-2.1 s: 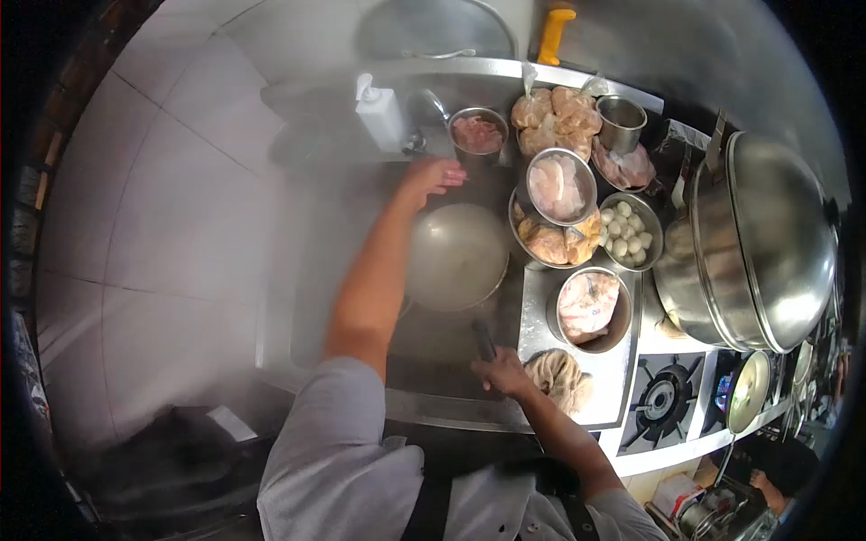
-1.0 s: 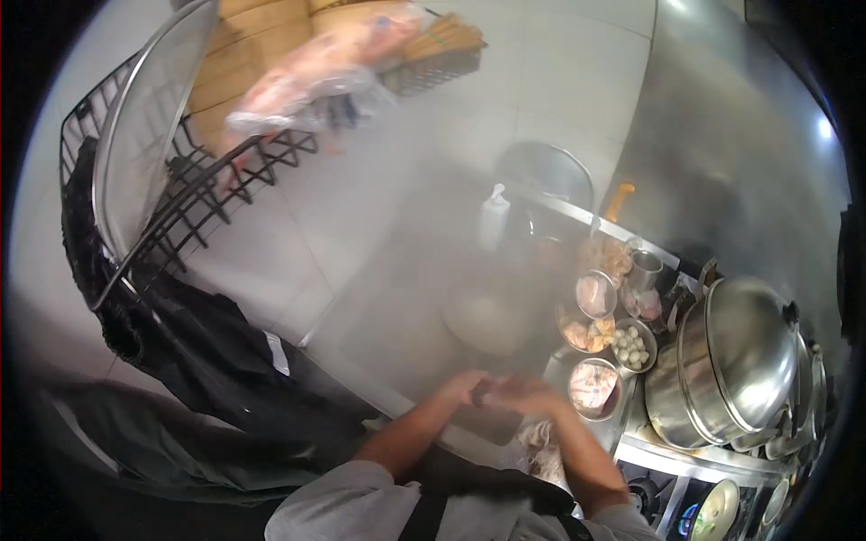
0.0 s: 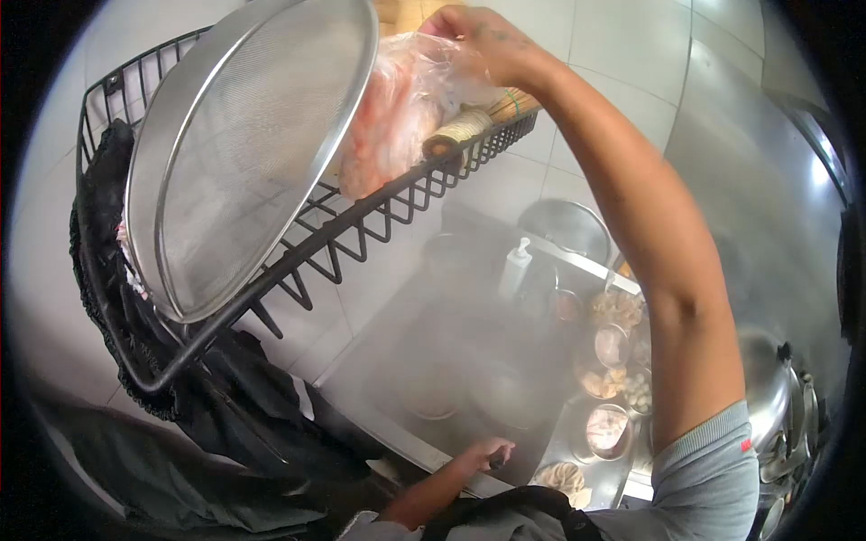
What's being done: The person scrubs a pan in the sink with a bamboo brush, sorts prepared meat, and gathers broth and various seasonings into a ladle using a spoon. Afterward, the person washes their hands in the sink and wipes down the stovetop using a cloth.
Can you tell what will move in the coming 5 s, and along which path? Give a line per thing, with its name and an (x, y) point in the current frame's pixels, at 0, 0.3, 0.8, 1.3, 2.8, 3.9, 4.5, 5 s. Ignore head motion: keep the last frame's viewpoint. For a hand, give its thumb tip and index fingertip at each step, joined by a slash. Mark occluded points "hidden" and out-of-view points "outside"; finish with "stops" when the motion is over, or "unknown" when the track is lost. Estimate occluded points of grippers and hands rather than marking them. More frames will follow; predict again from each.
metal frying pan with black handle: (509, 394) (509, 392) (507, 397) (516, 390) (517, 347) (514, 359) (512, 350) (508, 354)
bamboo brush: (480, 119) (480, 119) (489, 113) (620, 152) (533, 386) (505, 398) (503, 388) (504, 396)
clear plastic bag with reddish contents: (403, 108) (410, 109) (400, 133) (400, 133) hidden hidden hidden hidden
left hand: (513, 440)/(505, 445) (515, 436)/(508, 442) (512, 439)/(505, 448) (506, 438)/(499, 448) (473, 414)/(466, 406) (468, 419)/(465, 414) stops
right hand: (428, 48)/(429, 25) (481, 97)/(489, 104) (463, 100)/(475, 105) (621, 151)/(617, 143) (537, 407)/(541, 394) (522, 413)/(521, 401) (529, 418)/(527, 404) (532, 423)/(525, 409)

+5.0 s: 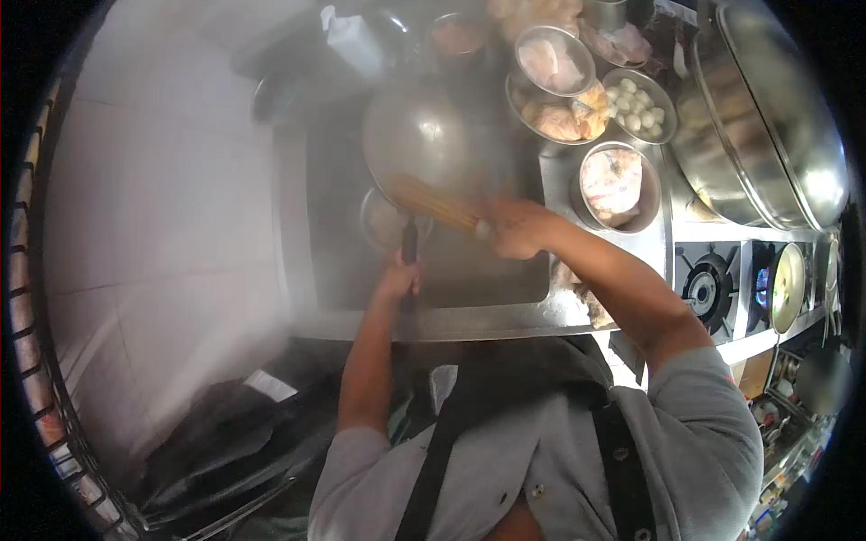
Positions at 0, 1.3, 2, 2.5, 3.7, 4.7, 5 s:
metal frying pan with black handle: (421, 146) (433, 155) (460, 146) (427, 134) (422, 142) (459, 190) (486, 212)
bamboo brush: (447, 208) (479, 171) (441, 174) (465, 191) (476, 196) (453, 217) hidden
left hand: (421, 261)/(417, 254) (421, 244)/(410, 217) (419, 242)/(412, 233) (390, 242)/(383, 231) (387, 238)/(379, 233) (431, 286)/(424, 281) (466, 311)/(458, 319)
right hand: (500, 231)/(483, 212) (508, 215)/(510, 210) (460, 203)/(464, 173) (488, 221)/(477, 196) (498, 257)/(498, 227) (497, 282)/(484, 209) unknown

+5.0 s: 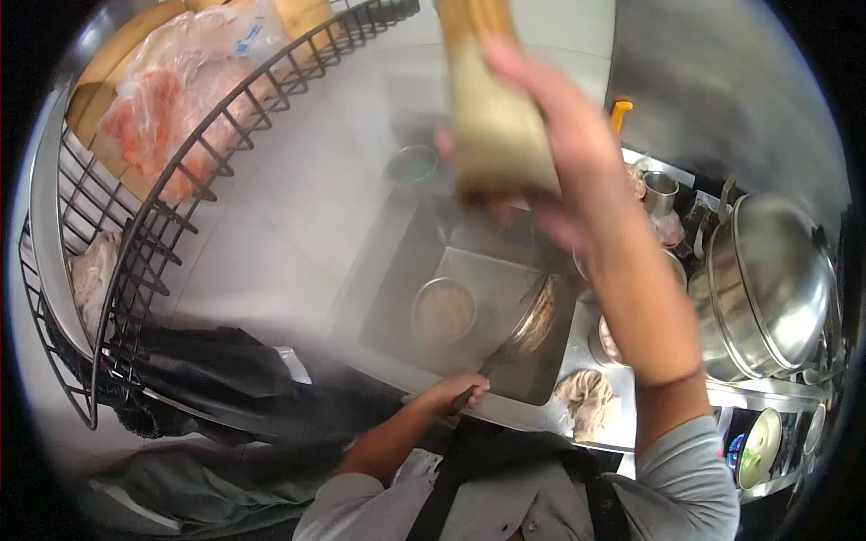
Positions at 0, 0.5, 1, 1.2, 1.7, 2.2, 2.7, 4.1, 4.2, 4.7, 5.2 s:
metal frying pan with black handle: (532, 316) (514, 318) (490, 330) (490, 330) (507, 327) (616, 400) (693, 451) stops
bamboo brush: (487, 61) (291, 57) hidden hidden hidden hidden hidden hidden hidden hidden hidden
left hand: (487, 383)/(479, 387) (471, 388)/(464, 393) (464, 380)/(460, 383) (464, 381)/(460, 382) (475, 379)/(481, 378) (535, 469)/(530, 465) (592, 527)/(596, 522) (439, 319)/(439, 323) (441, 322)/(442, 326) (439, 328)/(432, 327) (432, 311)/(422, 320)
right hand: (500, 44)/(465, 74) (313, 23)/(351, 53) (495, 202)/(511, 191) (488, 205)/(502, 198) (495, 253)/(486, 259) (684, 462)/(685, 446) (710, 524)/(712, 519) (636, 417)/(637, 414) (634, 417)/(635, 413) (617, 389)/(620, 385) (514, 345)/(519, 342)

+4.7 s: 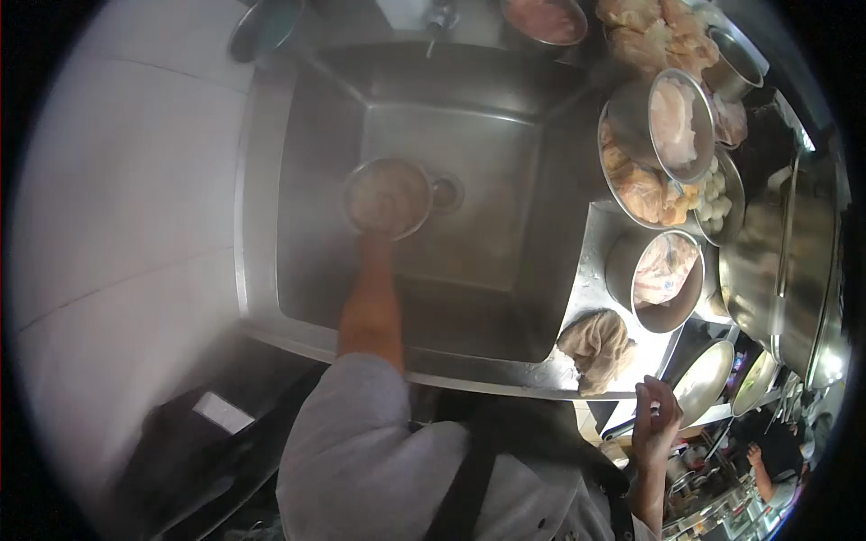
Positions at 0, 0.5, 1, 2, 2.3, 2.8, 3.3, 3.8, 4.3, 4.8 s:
steel colander of cooked meat pieces: (387, 199) (404, 224) (560, 379) (613, 394) (691, 304) (684, 314) (571, 371) (542, 336) (577, 290) (561, 304)
steel bowl with slab of raw meat: (664, 279) (664, 279) (664, 279) (664, 279) (664, 279) (664, 279) (664, 279) (663, 296) (681, 358) (686, 351)
left hand: (384, 230)/(376, 229) (361, 241)/(353, 248) (477, 381)/(477, 371) (539, 424)/(538, 411) (631, 319)/(630, 299) (636, 328)/(634, 311) (482, 383)/(474, 383) (484, 369)/(473, 363) (529, 325)/(513, 314) (511, 348)/(496, 333)
right hand: (644, 387)/(648, 378) (494, 290)/(500, 275) (610, 424)/(618, 408) (648, 429)/(655, 418) (710, 372)/(716, 372) (703, 377)/(709, 370) (617, 423)/(626, 411) (685, 317)/(675, 323) (695, 369)/(686, 376) (696, 360)/(688, 370)

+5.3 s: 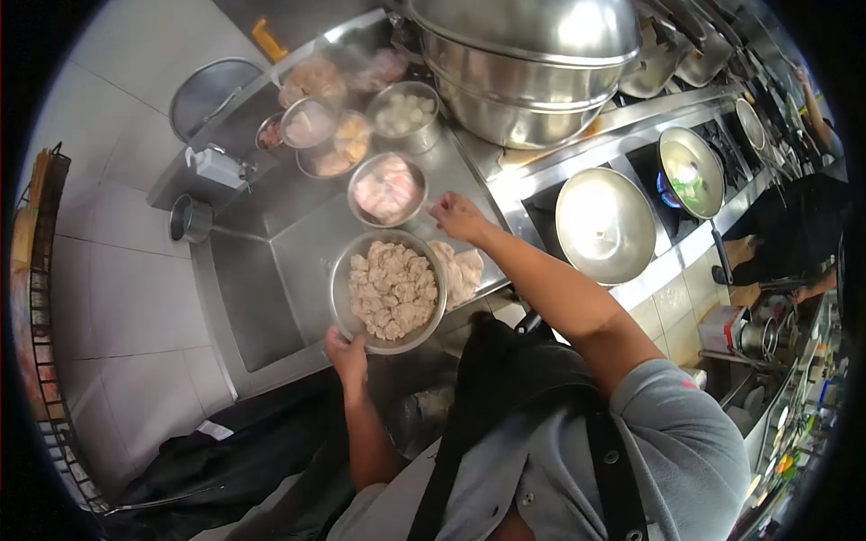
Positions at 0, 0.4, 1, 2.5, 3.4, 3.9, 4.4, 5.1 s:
steel colander of cooked meat pieces: (388, 291) (396, 293) (477, 244) (482, 229) stops
beige cloth: (459, 273) (459, 273) hidden (403, 283) (406, 297) hidden hidden hidden
left hand: (356, 333)/(342, 321) (363, 333)/(347, 323) (426, 268)/(415, 252) (397, 284)/(386, 285) (414, 297)/(389, 301) unknown
right hand: (429, 202)/(439, 209) (459, 298)/(460, 296) (527, 279)/(530, 276) (547, 268)/(548, 271) (717, 306)/(714, 306) unknown

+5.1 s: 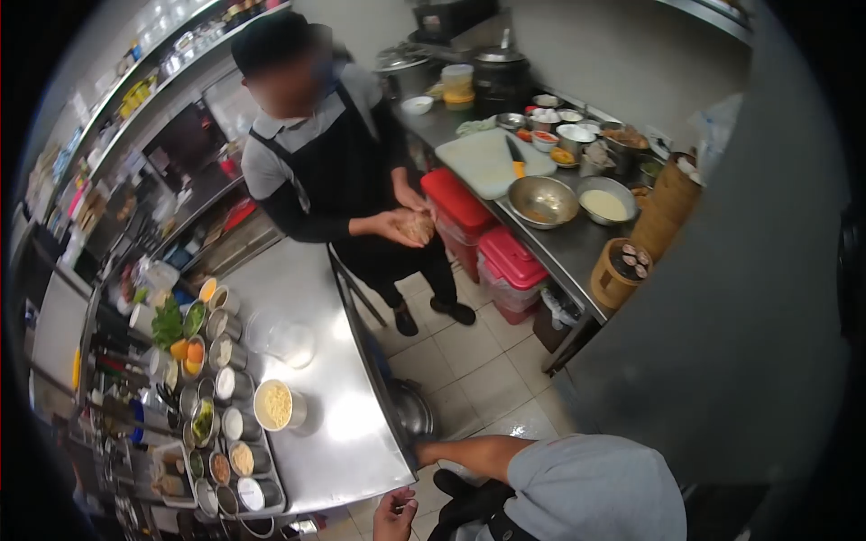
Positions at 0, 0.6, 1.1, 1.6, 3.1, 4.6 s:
left hand: (412, 502)/(408, 491) (358, 488)/(357, 477) (318, 523)/(316, 513) outside outside outside
right hand: (420, 463)/(412, 453) (422, 480)/(415, 465) (416, 493)/(402, 474) (420, 477)/(412, 461) outside outside

